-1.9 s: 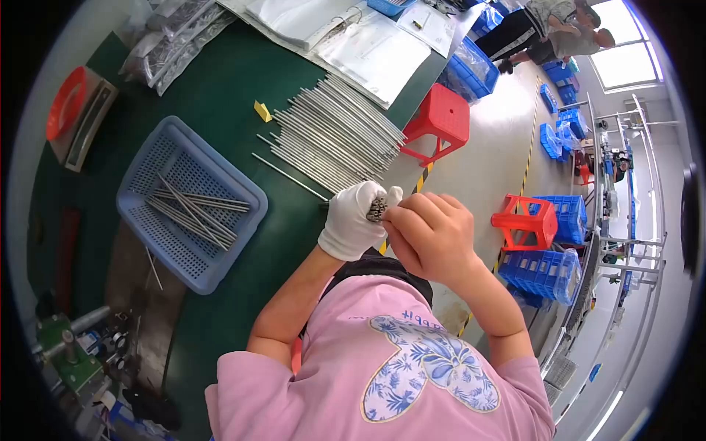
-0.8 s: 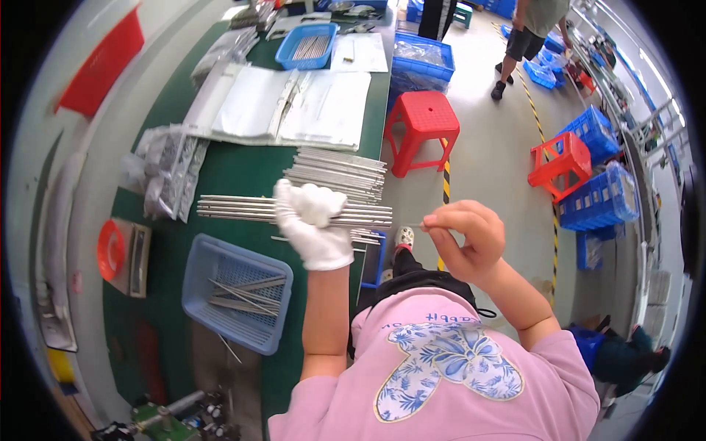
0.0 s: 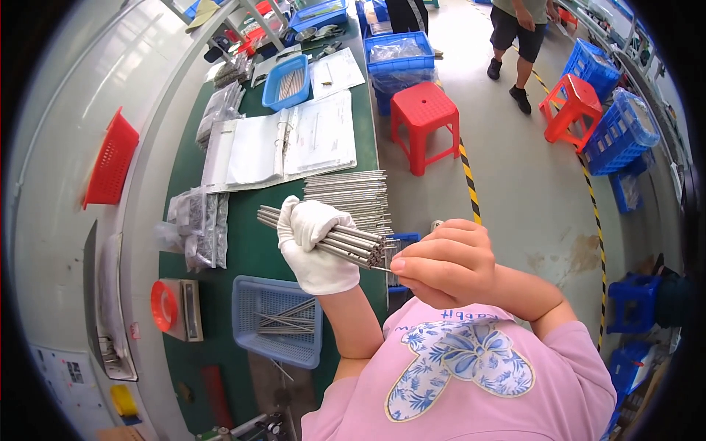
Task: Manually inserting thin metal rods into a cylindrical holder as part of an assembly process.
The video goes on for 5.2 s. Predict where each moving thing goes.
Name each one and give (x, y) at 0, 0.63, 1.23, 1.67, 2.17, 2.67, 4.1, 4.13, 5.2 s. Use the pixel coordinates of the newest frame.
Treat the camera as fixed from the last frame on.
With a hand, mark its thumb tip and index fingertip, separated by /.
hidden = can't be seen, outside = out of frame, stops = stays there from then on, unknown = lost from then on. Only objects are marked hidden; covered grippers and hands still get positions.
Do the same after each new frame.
bundle of metal tubes: (323, 234) (320, 243) (321, 243) (320, 241) (321, 242) (320, 242) (321, 241) (321, 241) (351, 259)
thin metal pin: (383, 269) (396, 281) (387, 279) (389, 277) (389, 275) (389, 278) (390, 274) (389, 273) hidden
left hand: (288, 198)/(292, 238) (283, 208)/(290, 248) (284, 207)/(290, 247) (284, 204)/(290, 244) (284, 204)/(290, 243) (286, 206)/(290, 244) (288, 204)/(293, 244) (289, 203)/(294, 243) (328, 231)/(329, 261)
right hand: (398, 273)/(400, 269) (411, 280)/(411, 276) (404, 280)/(401, 277) (405, 277)/(404, 272) (408, 273)/(405, 273) (389, 283)/(413, 278) (392, 281)/(412, 278) (392, 281)/(412, 277) (385, 284)/(406, 282)

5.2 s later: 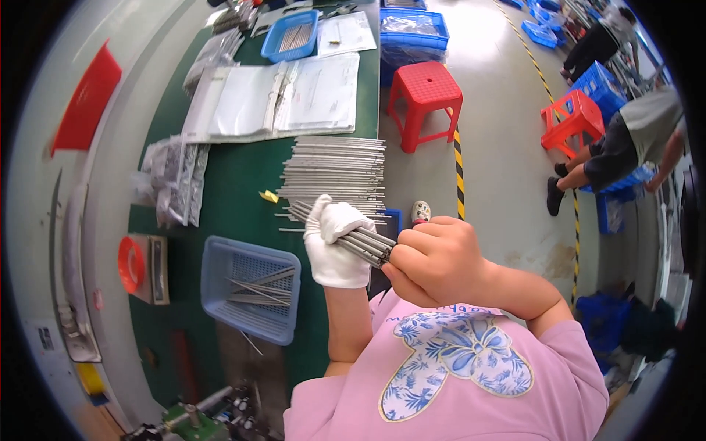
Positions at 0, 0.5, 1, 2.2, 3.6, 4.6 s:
bundle of metal tubes: (344, 233) (371, 258) (353, 251) stops
left hand: (322, 197)/(319, 231) (362, 236)/(368, 242) (348, 268)/(347, 267) (364, 230)/(355, 240) (368, 229)/(358, 238) (370, 229)/(361, 240)
right hand: (387, 268)/(410, 268) (358, 274)/(351, 252) (340, 260)/(340, 257) (346, 251)/(340, 246) (352, 254)/(342, 252) (348, 255)/(338, 254)

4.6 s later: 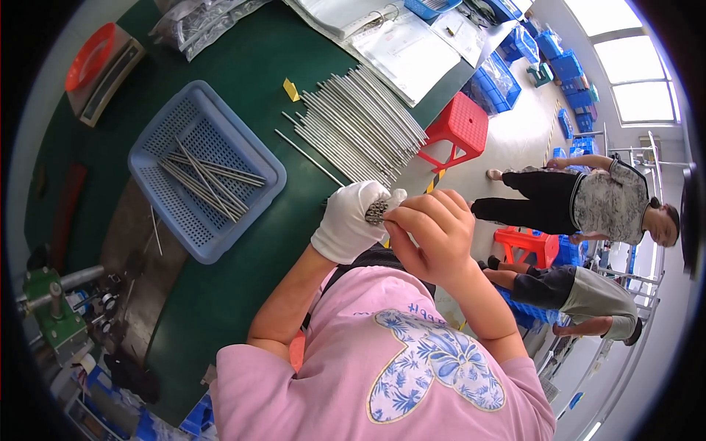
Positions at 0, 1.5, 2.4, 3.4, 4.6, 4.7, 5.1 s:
thin metal pin: (385, 218) (396, 225) (397, 225) (401, 215) (392, 215) stops
right hand: (391, 222)/(392, 216) (405, 226)/(410, 223) (405, 225)/(404, 221) (411, 221)/(415, 216) (401, 219)/(404, 215) stops

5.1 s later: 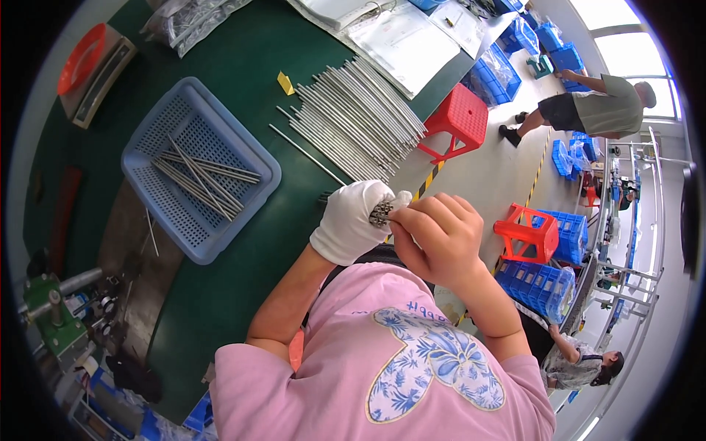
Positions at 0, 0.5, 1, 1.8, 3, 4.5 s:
thin metal pin: (388, 218) (389, 219) (389, 219) (390, 219) (450, 221) (434, 215)
left hand: (401, 206)/(386, 207) (402, 207)/(387, 207) (404, 211)/(389, 209) (400, 214)/(386, 207) (392, 193)/(370, 211) (396, 190)/(372, 208)
right hand: (400, 222)/(400, 217) (397, 221)/(397, 214) (398, 223)/(400, 218) (396, 222)/(401, 219) (437, 221)/(446, 209) (429, 221)/(436, 210)

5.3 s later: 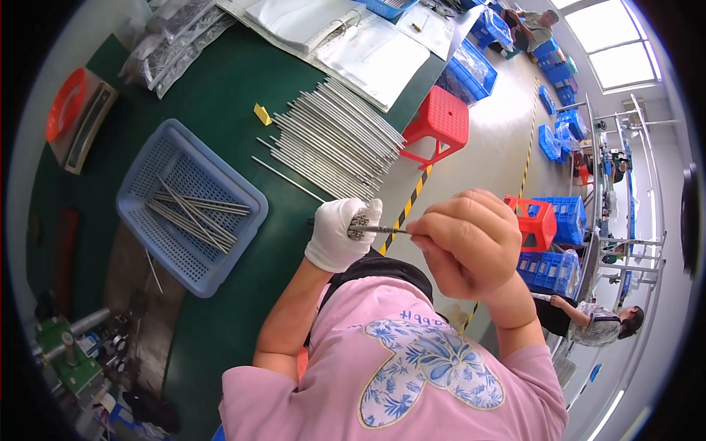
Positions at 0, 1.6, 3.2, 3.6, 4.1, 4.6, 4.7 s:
bundle of metal tubes: (355, 226) hidden (330, 330) (267, 406) (264, 425) (256, 391) (265, 361)
thin metal pin: (408, 232) hidden (522, 343) hidden hidden hidden hidden
single metal tube: (375, 229) hidden (405, 328) (137, 324) (143, 268) stops
right hand: (416, 236)/(418, 226) (361, 238)/(370, 220) (502, 353)/(519, 343) (144, 305)/(136, 314) (173, 286)/(170, 283) (293, 286)/(288, 276) (342, 261)/(338, 253)

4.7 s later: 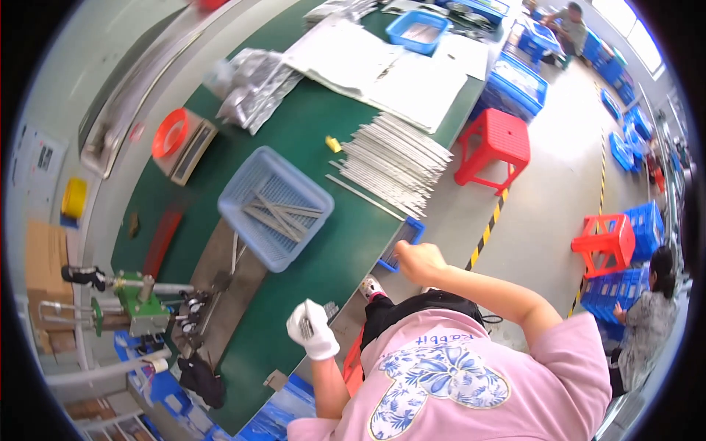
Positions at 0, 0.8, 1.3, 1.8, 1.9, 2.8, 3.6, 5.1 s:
bundle of metal tubes: (311, 324) (377, 212) (388, 220) (388, 216) (389, 217) (394, 219) stops
thin metal pin: hidden (408, 214) (382, 207) (378, 202) (379, 202) (388, 204) (389, 211) hidden
left hand: (306, 300)/(319, 312) (396, 199)/(388, 211) (401, 211)/(396, 211) (403, 209)/(396, 211) (403, 210)/(396, 209) (404, 214)/(397, 212) stops
right hand: (400, 260)/(398, 254) (422, 220)/(424, 213) (392, 203)/(389, 198) (387, 205)/(386, 201) (389, 203)/(389, 200) (395, 204)/(398, 201) (398, 212)/(397, 208) (395, 210)/(395, 206)

